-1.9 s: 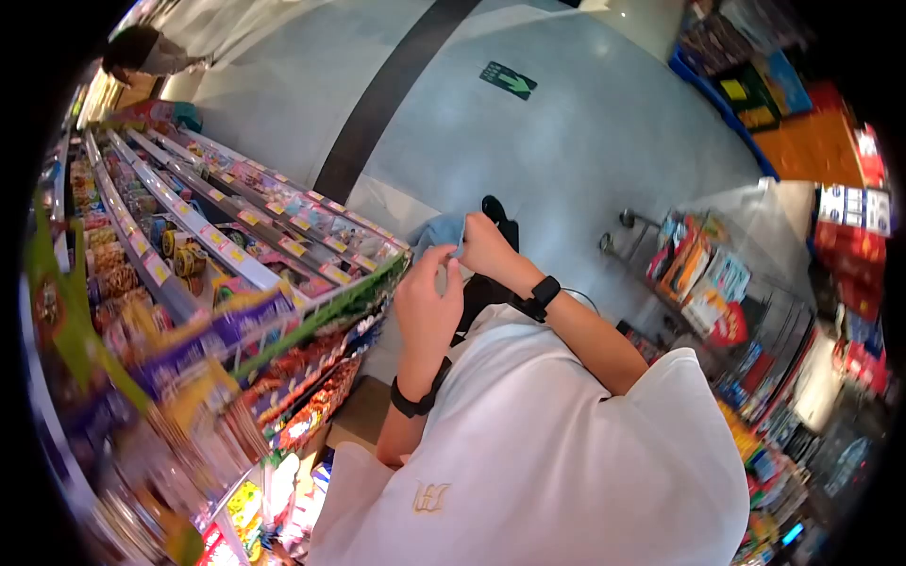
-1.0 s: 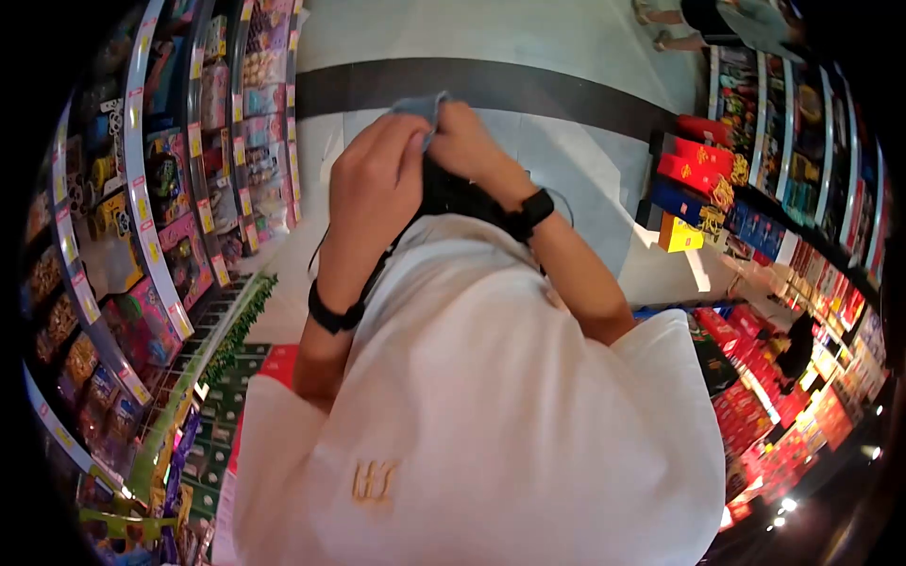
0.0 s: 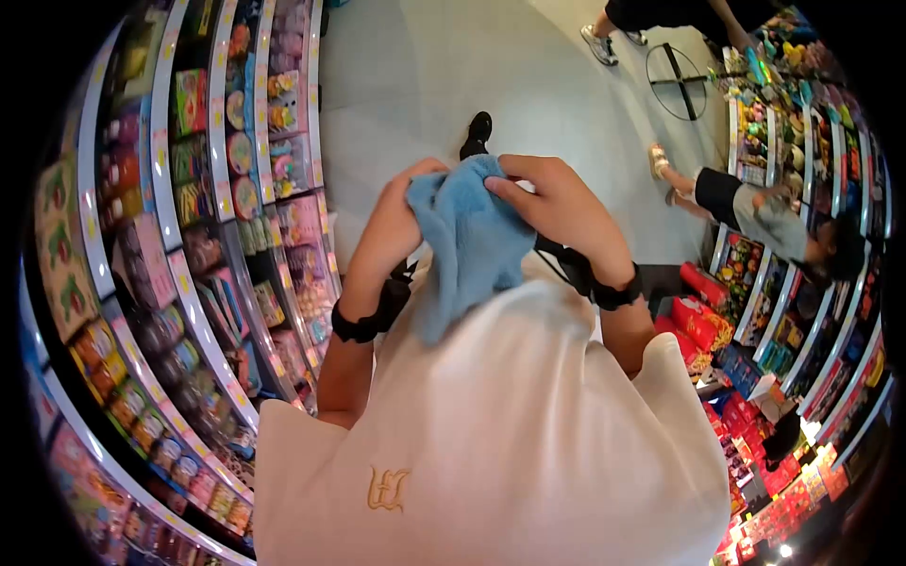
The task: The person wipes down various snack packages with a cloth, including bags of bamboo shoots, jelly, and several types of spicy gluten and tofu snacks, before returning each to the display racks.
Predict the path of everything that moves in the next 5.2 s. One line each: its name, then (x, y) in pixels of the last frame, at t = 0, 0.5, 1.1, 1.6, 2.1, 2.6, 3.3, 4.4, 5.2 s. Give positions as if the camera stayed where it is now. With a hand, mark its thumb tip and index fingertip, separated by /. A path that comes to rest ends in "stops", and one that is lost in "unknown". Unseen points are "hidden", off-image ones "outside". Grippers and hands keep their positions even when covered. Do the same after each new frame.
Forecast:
blue cleaning cloth: (464, 238) outside hidden hidden hidden hidden hidden hidden hidden
left hand: (451, 194)/(453, 182) outside unknown
right hand: (496, 183)/(504, 178) outside unknown

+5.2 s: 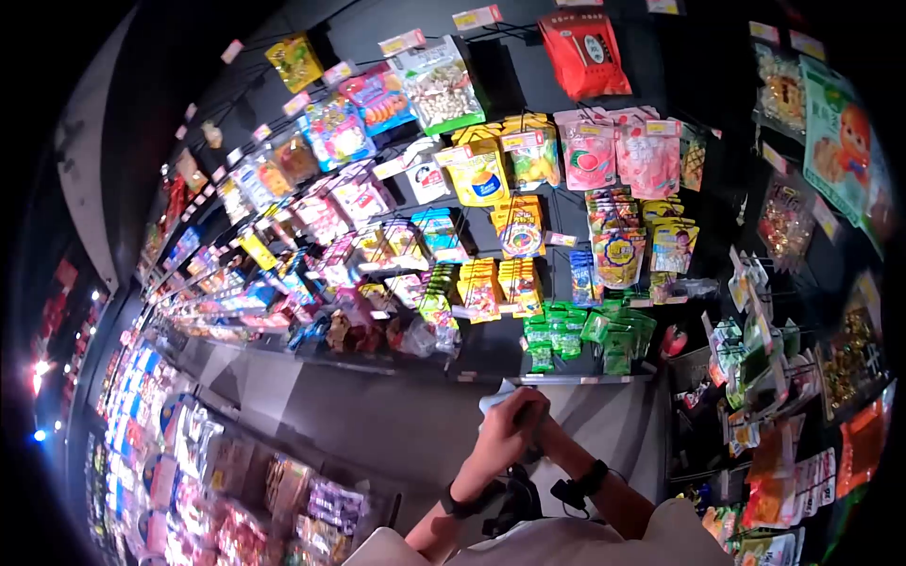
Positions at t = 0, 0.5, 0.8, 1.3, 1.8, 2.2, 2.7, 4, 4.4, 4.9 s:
blue cleaning cloth: (503, 402) (452, 276) (433, 286) (490, 226) (525, 251) (514, 235) (470, 258) (436, 251) (460, 287) (461, 268)
yellow snack pouch with blue bowl picture: (476, 174) (476, 174) (476, 174) (476, 174) (478, 172) (459, 205) (440, 216) (441, 249) (409, 241) (422, 254)
left hand: (537, 398)/(540, 396) (502, 264)/(504, 263) (460, 241)/(461, 237) (458, 209)/(453, 191) (460, 173)/(464, 176) (437, 201)/(447, 206) (422, 235)/(429, 238) (420, 241)/(432, 243) (410, 246)/(417, 233) (399, 246)/(420, 237)
right hand: (511, 413)/(507, 405) (455, 296)/(457, 288) (430, 279)/(431, 270) (477, 234)/(470, 216) (523, 241)/(535, 214) (503, 238)/(517, 210) (452, 264)/(460, 239) (416, 269)/(421, 226) (449, 298)/(446, 283) (452, 280)/(454, 268)

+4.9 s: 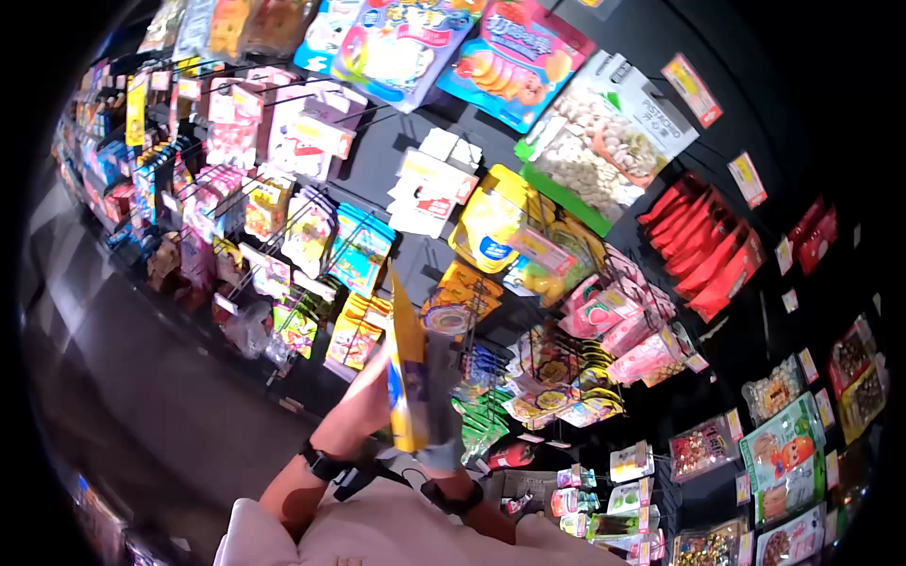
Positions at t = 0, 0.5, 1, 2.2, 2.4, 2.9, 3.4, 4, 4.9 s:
blue cleaning cloth: (442, 403) (481, 435) (469, 396) (438, 361) (435, 367) (447, 377) (461, 419) (525, 465) outside
yellow snack pouch with blue bowl picture: (406, 368) (463, 348) (491, 314) (507, 289) (496, 287) (487, 275) stops
left hand: (391, 352)/(421, 344) (454, 371)/(450, 350) (491, 323)/(485, 313) (476, 276)/(476, 263) (462, 282)/(463, 264) (439, 373)/(446, 361) (454, 409)/(470, 400) (537, 462)/(536, 455) (606, 534)/(602, 528)
right hand: (425, 416)/(426, 393) (455, 415)/(469, 404) (474, 373)/(474, 362) (460, 337)/(461, 331) (450, 353)/(451, 347) (436, 395)/(438, 389) (435, 426)/(436, 418) (503, 453)/(519, 449) outside

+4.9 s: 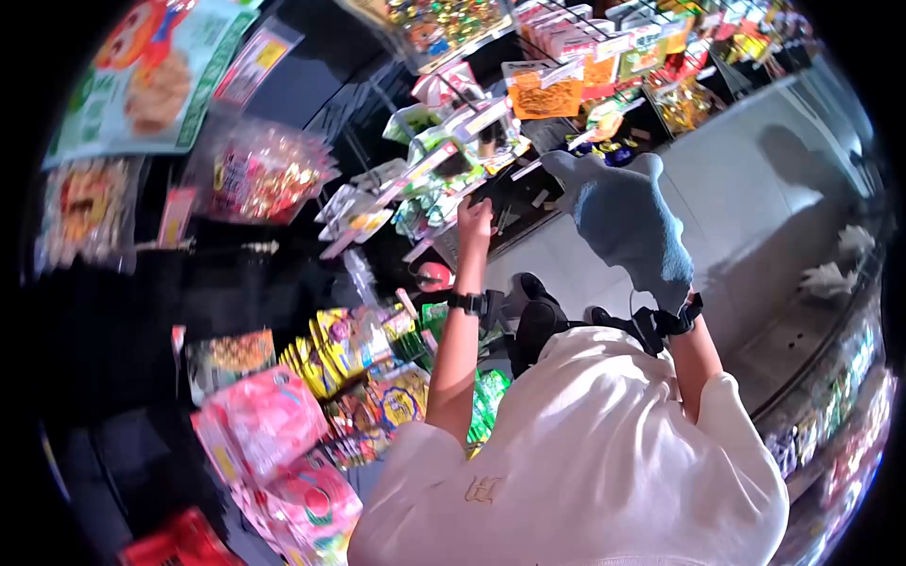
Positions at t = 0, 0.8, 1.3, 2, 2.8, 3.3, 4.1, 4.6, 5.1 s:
blue cleaning cloth: (630, 219) (673, 199) (706, 213) (649, 195) (631, 239) (636, 225) (635, 164) (665, 199) (704, 182)
green bamboo shoot package: (450, 161) (455, 154) (484, 160) (577, 222) (592, 170) (582, 148) (527, 93) (570, 102) (647, 176)
left hand: (486, 197)/(472, 194) (462, 153)/(435, 161) (494, 168)/(484, 166) (582, 250)/(573, 238) (576, 207)/(559, 194) (581, 221)/(576, 226) (563, 239)/(554, 231) (584, 246)/(589, 239) (659, 274)/(654, 268)
right hand: (635, 232)/(637, 213) (669, 219)/(674, 218) (700, 222)/(699, 217) (649, 207)/(635, 193) (633, 260)/(602, 247) (631, 245)/(610, 229) (624, 272)/(617, 223) (656, 278)/(646, 238) (686, 161)/(682, 110)

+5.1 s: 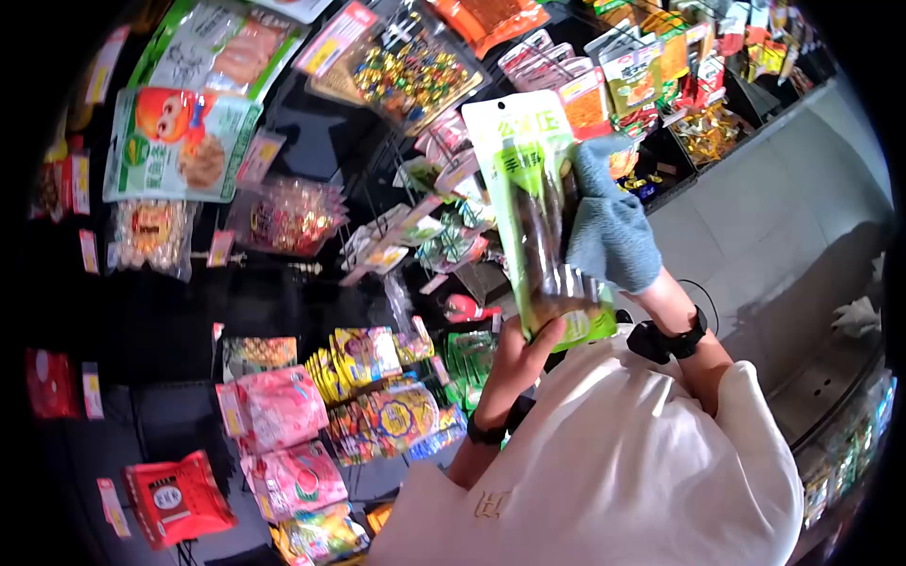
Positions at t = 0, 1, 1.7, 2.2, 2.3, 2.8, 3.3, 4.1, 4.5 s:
blue cleaning cloth: (609, 219) (585, 254) (460, 282) (537, 306) (539, 295) (580, 260) (576, 265) (562, 278) (558, 277)
green bamboo shoot package: (541, 219) (531, 238) (454, 296) (519, 295) (525, 290) (564, 259) (560, 257) (555, 256) (539, 243)
left hand: (565, 312)/(570, 307) (559, 306)/(555, 291) (484, 328)/(493, 312) (538, 331)/(541, 326) (548, 318)/(548, 314) (568, 271)/(570, 268) (557, 261)/(564, 266) (553, 282)/(562, 276) (543, 263)/(549, 262)
right hand: (582, 200)/(583, 147) (578, 296)/(561, 271) (450, 310)/(439, 298) (521, 322)/(515, 315) (526, 308)/(520, 303) (569, 266)/(568, 264) (571, 280)/(567, 269) (561, 297)/(557, 287) (559, 301)/(551, 294)

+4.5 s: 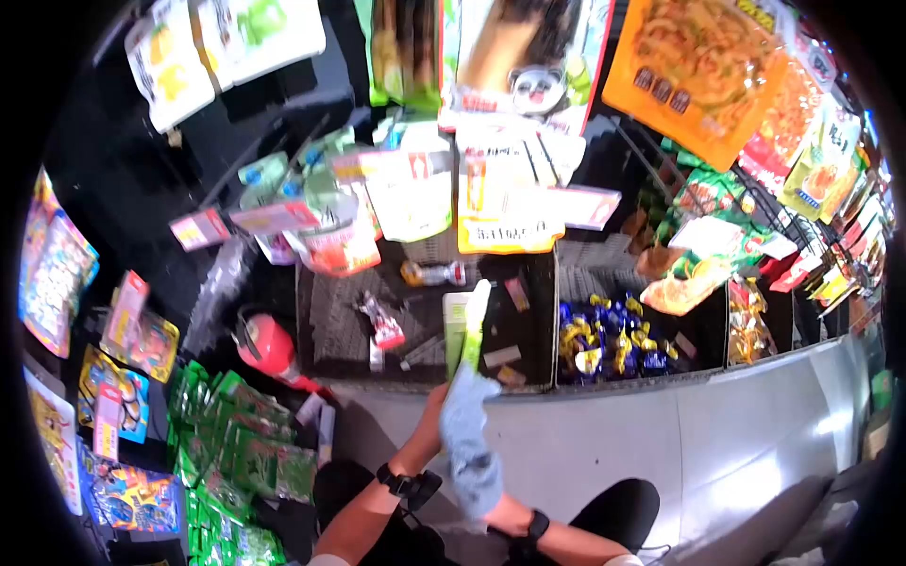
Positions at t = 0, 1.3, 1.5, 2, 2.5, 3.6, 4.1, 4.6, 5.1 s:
blue cleaning cloth: (471, 439) (497, 445) (491, 445) (485, 451) (484, 446) (479, 444) (471, 447) (477, 456) (513, 419)
green bamboo shoot package: (471, 347) (494, 16) (488, 22) (497, 28) (487, 11) (502, 31) (506, 21) (503, 44) (566, 145)
left hand: (456, 390)/(466, 395) outside/(498, 4) outside/(496, 5) outside/(508, 10) outside outside/(489, 14) outside (462, 10)/(476, 38) (473, 295)/(464, 278)
right hand: (445, 487)/(437, 463) (473, 441)/(464, 436) (464, 439)/(457, 434) (462, 441)/(454, 437) (464, 439)/(457, 440) (455, 438)/(459, 445) (449, 434)/(454, 444) (445, 441)/(458, 450) (496, 409)/(487, 373)

